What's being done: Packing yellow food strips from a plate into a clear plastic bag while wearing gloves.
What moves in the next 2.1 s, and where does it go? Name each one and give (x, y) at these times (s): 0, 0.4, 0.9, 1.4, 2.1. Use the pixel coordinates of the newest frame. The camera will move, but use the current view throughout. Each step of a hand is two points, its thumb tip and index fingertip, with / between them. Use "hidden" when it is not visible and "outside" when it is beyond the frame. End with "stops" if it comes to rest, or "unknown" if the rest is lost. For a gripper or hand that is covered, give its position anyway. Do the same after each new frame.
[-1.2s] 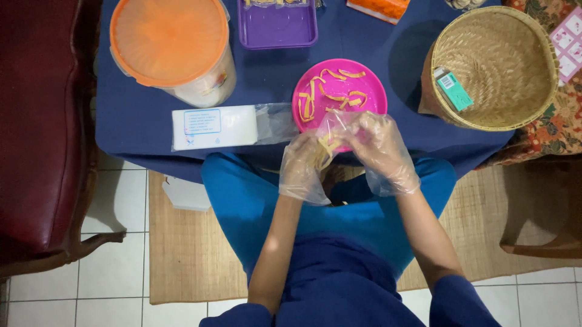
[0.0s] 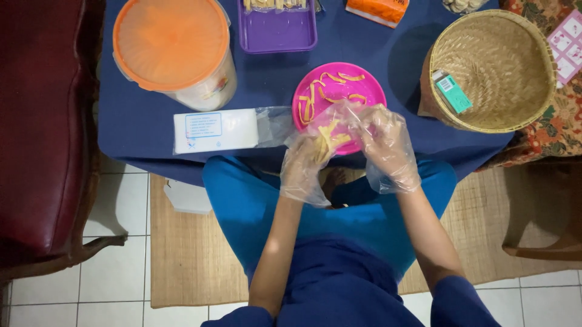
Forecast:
left hand: (313, 140)/(317, 137) (317, 134)/(318, 134) (315, 137)/(315, 138) (300, 135)/(311, 131) (311, 148)/(322, 135)
right hand: (352, 127)/(363, 131) (348, 131)/(356, 135) (345, 131)/(354, 136) (351, 138)/(360, 143) (358, 122)/(364, 123)

